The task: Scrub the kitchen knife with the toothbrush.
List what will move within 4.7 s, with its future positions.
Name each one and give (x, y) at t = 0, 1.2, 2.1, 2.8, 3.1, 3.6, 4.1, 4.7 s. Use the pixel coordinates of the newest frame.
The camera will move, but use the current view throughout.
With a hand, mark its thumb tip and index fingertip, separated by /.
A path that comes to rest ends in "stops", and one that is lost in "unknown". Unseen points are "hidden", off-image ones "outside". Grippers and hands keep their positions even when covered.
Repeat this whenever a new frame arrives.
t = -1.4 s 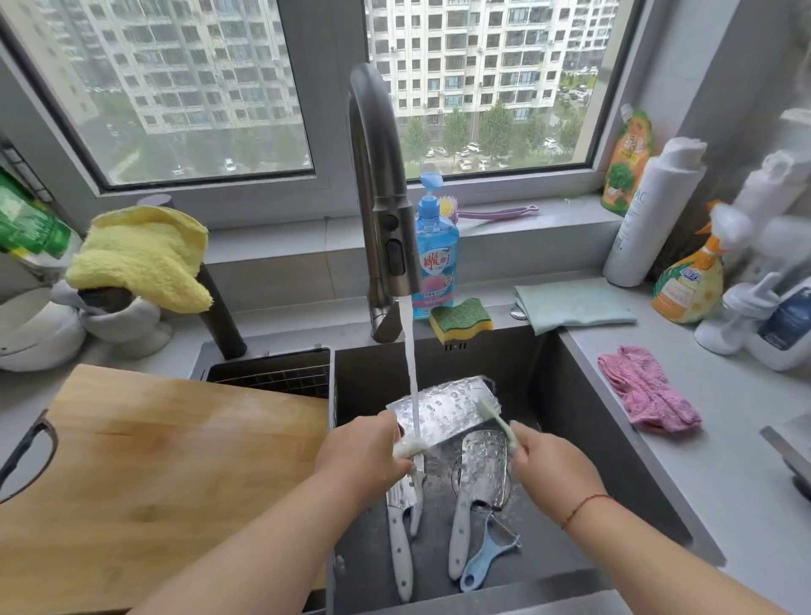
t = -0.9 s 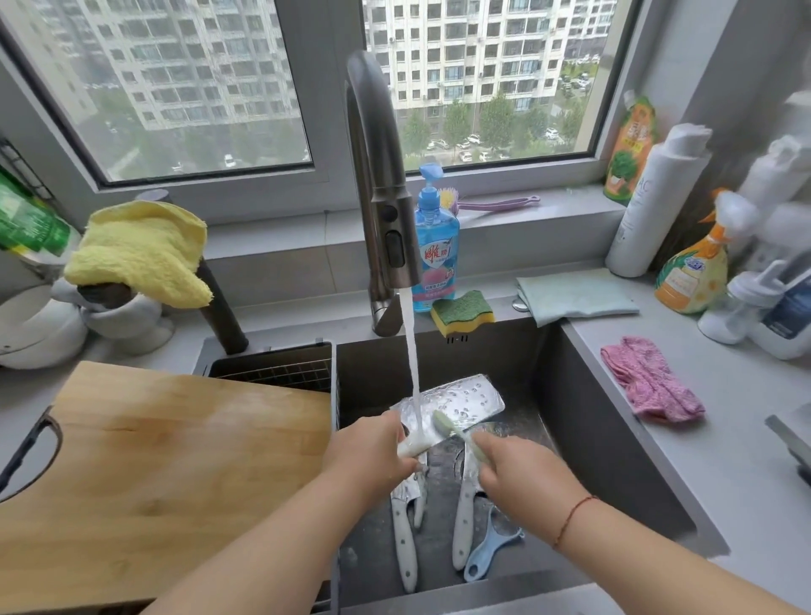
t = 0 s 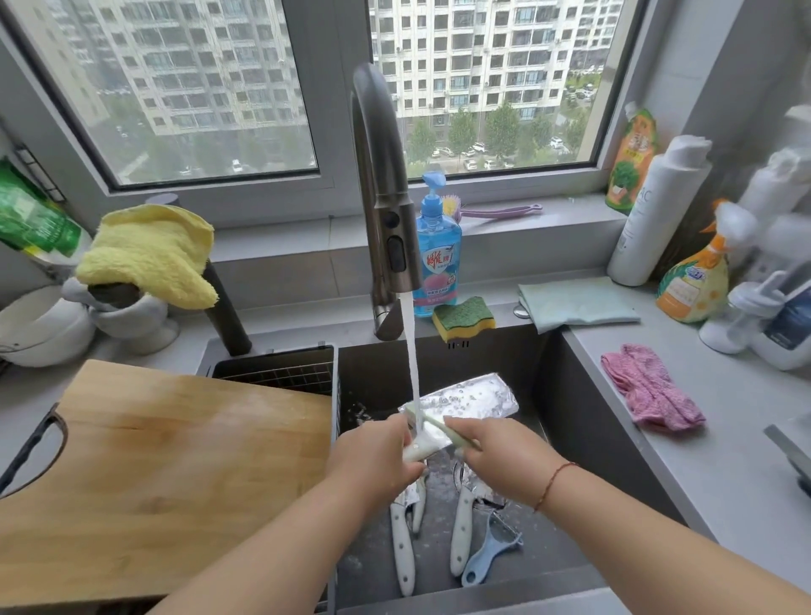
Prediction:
light green toothbrush: (449, 432) (480, 421) (500, 431) (450, 459) (498, 418) (460, 479) (476, 461) (439, 455)
rectangular cleaver with white handle: (438, 420) (438, 418) (423, 422) (420, 423) (422, 435) (411, 454) (434, 467) (368, 423)
left hand: (428, 456)/(408, 433) (432, 447)/(409, 426) (416, 451)/(393, 430) (410, 456)/(388, 433) (414, 462)/(388, 447) (399, 464)/(405, 482) (419, 470)/(431, 495) (354, 433)/(358, 450)
right hand: (456, 443)/(437, 426) (492, 432)/(473, 416) (511, 448)/(491, 420) (465, 475)/(438, 446) (504, 431)/(495, 423) (461, 493)/(455, 484) (498, 477)/(487, 475) (447, 425)/(434, 457)

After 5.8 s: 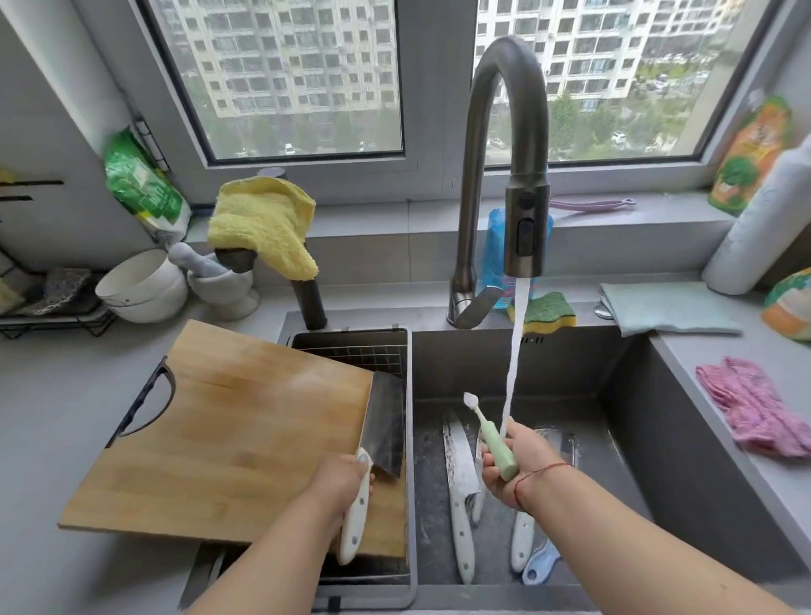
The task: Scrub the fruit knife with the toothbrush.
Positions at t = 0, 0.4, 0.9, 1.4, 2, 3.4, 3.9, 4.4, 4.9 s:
light green toothbrush: (490, 435) (495, 435) (537, 453) (563, 497) (545, 495) (555, 430) (576, 430) (548, 440) (551, 457)
curved cleaver with white handle: (525, 520) (525, 520) (525, 520) (525, 520) (525, 520) (492, 454) (496, 450) (492, 438) (488, 428)
left hand: (364, 458)/(373, 470) (370, 406)/(377, 435) (470, 439)/(485, 455) (487, 458)/(505, 484) (509, 471)/(526, 509) (475, 433)/(480, 480) (477, 420)/(479, 473) (472, 405)/(487, 464) (476, 406)/(482, 459)
right hand: (499, 419)/(477, 437) (504, 419)/(484, 438) (537, 436)/(525, 459) (551, 480)/(556, 496) (541, 485)/(537, 485) (572, 441)/(550, 418) (591, 445)/(573, 426) (558, 448)/(542, 433) (563, 464)/(544, 443)

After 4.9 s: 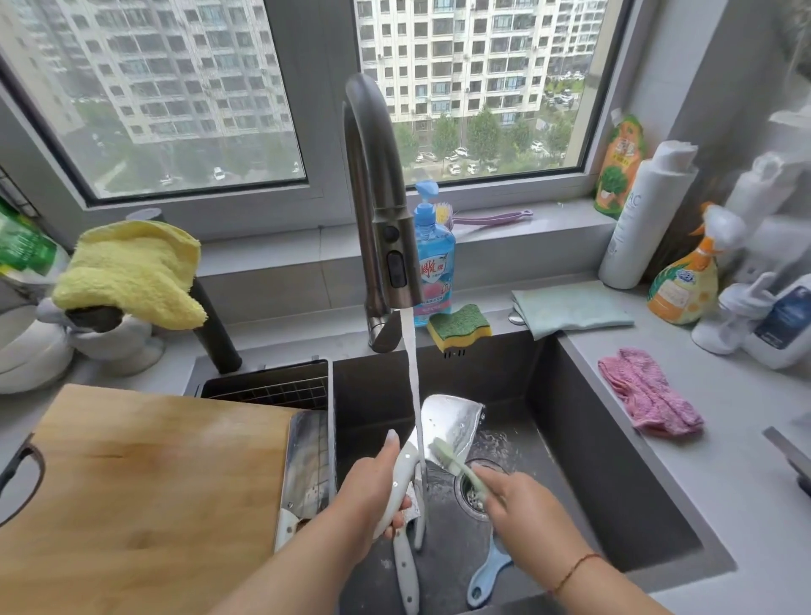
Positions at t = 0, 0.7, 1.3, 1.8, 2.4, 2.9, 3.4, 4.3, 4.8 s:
light green toothbrush: (469, 476) (454, 461) (490, 424) (515, 410) (463, 457) (460, 445) (461, 444) (437, 482) (457, 482)
curved cleaver with white handle: (424, 446) (428, 445) (430, 453) (425, 448) (437, 446) (435, 438) (439, 446) (429, 474) (423, 470)
left hand: (393, 434)/(406, 488) (386, 428)/(412, 480) (397, 440)/(406, 482) (424, 499)/(422, 507) (427, 479)/(448, 493) (398, 436)/(441, 483) (417, 471)/(445, 495) (405, 505)/(430, 527) (396, 493)/(424, 522)
right hand: (479, 481)/(462, 461) (460, 458)/(444, 447) (492, 427)/(481, 414) (521, 415)/(515, 399) (475, 466)/(459, 456) (468, 447)/(453, 433) (467, 448)/(454, 448) (453, 485)/(437, 482) (468, 482)/(449, 476)

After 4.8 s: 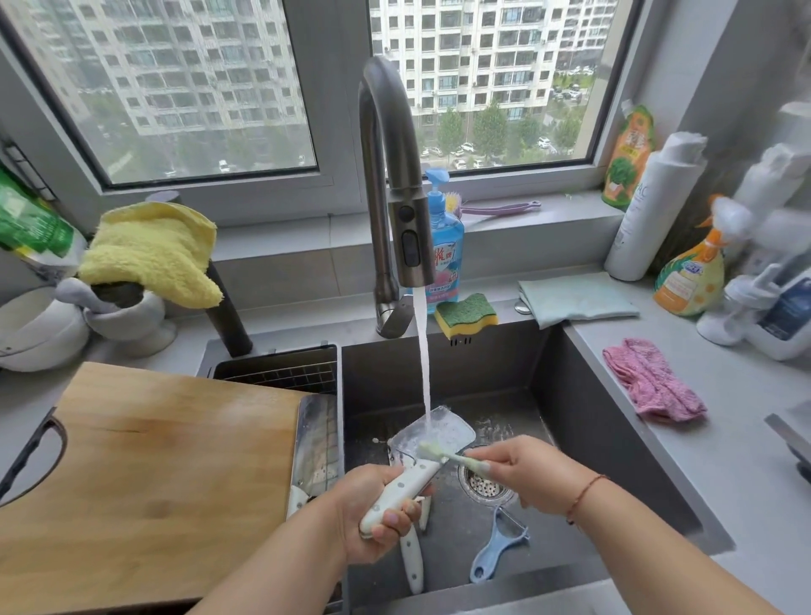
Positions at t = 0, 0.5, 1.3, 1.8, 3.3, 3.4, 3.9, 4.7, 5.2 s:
light green toothbrush: (464, 462) (463, 435) (503, 406) (499, 410) (474, 431) (441, 442) (450, 431) (412, 435) (413, 443)
curved cleaver with white handle: (428, 454) (434, 456) (440, 441) (441, 447) (428, 439) (424, 432) (386, 431) (284, 435) (307, 458)
left hand: (403, 471)/(431, 498) (417, 476)/(440, 501) (416, 463)/(442, 486) (418, 461)/(430, 484) (405, 448)/(425, 468) (401, 443)/(422, 463) (372, 440)/(384, 462) (275, 456)/(289, 469) (301, 472)/(307, 491)
right hand: (474, 461)/(456, 456) (474, 435)/(463, 439) (499, 409)/(505, 432) (466, 424)/(473, 428) (482, 434)/(467, 435) (453, 444)/(433, 434) (445, 414)/(434, 438) (402, 419)/(391, 435) (403, 427)/(393, 444)

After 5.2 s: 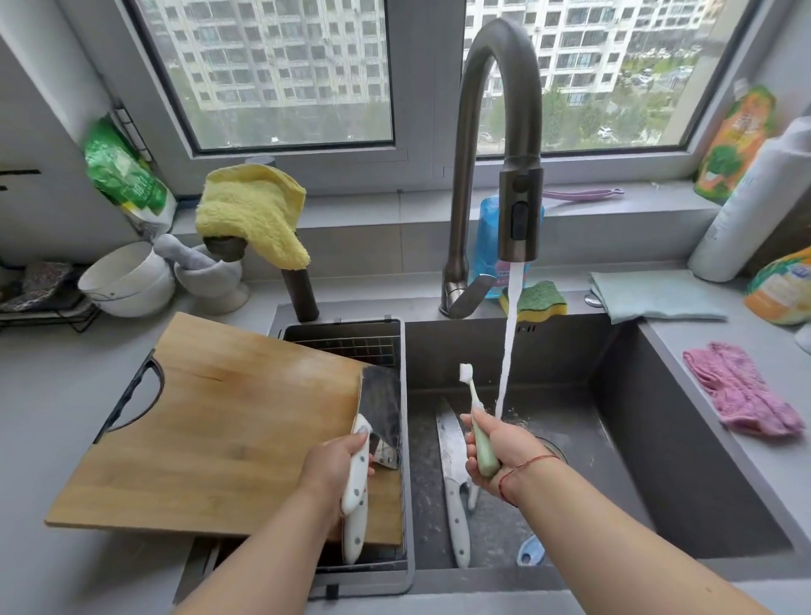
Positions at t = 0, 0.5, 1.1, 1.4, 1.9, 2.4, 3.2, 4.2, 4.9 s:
light green toothbrush: (479, 422) (483, 426) (505, 424) (517, 429) (501, 468) (491, 482) (528, 446) (551, 430) (551, 431)
pointed chef's knife with white handle: (452, 476) (452, 476) (452, 476) (452, 476) (452, 476) (473, 445) (491, 436) (507, 430) (513, 419)
left hand: (368, 436)/(372, 455) (370, 449)/(364, 456) (461, 407)/(470, 405) (473, 424)/(482, 425) (468, 434)/(477, 458) (470, 453)/(488, 483) (477, 461)/(463, 459) (484, 451)/(461, 454) (491, 442)/(467, 447)
right hand: (470, 406)/(458, 421) (473, 408)/(462, 423) (495, 411)/(489, 423) (508, 416)/(500, 429) (494, 454)/(491, 463) (472, 469)/(465, 482) (519, 440)/(518, 455) (559, 439)/(541, 442) (566, 440)/(543, 429)

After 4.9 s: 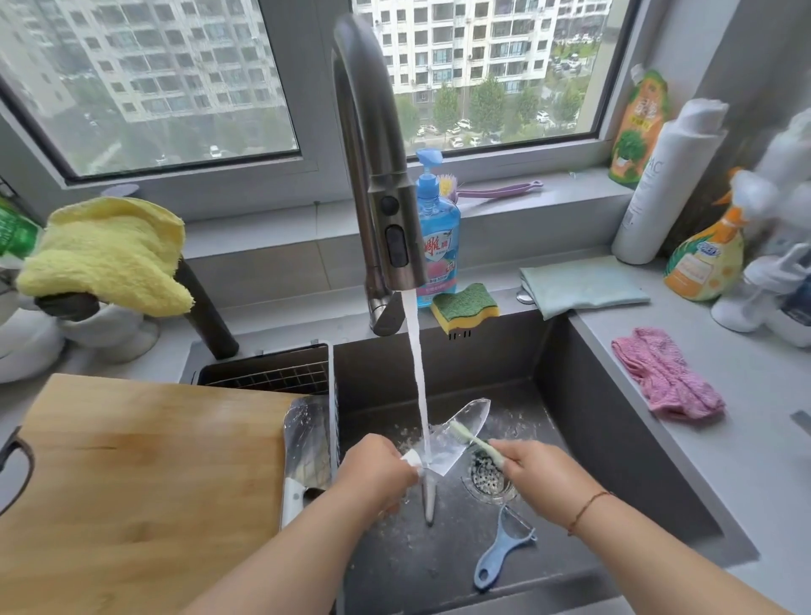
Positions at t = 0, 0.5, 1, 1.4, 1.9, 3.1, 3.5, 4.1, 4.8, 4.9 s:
light green toothbrush: (487, 448) (506, 427) (493, 436) (489, 444) (508, 430) (459, 444) (458, 450) (457, 458) (466, 449) (483, 434)
left hand: (426, 469)/(403, 478) (434, 469)/(411, 478) (421, 471)/(428, 500) (422, 472)/(435, 501) (425, 471)/(438, 492) (422, 457)/(439, 483) (426, 453)/(439, 479) (420, 451)/(436, 473) stops
right hand: (501, 456)/(479, 445) (509, 428)/(494, 425) (504, 449)/(484, 434) (496, 457)/(474, 450) (513, 442)/(494, 428) (462, 442)/(447, 432) (460, 450)/(446, 445) (458, 458)/(442, 450) (474, 451)/(454, 450) (488, 438)/(472, 447)

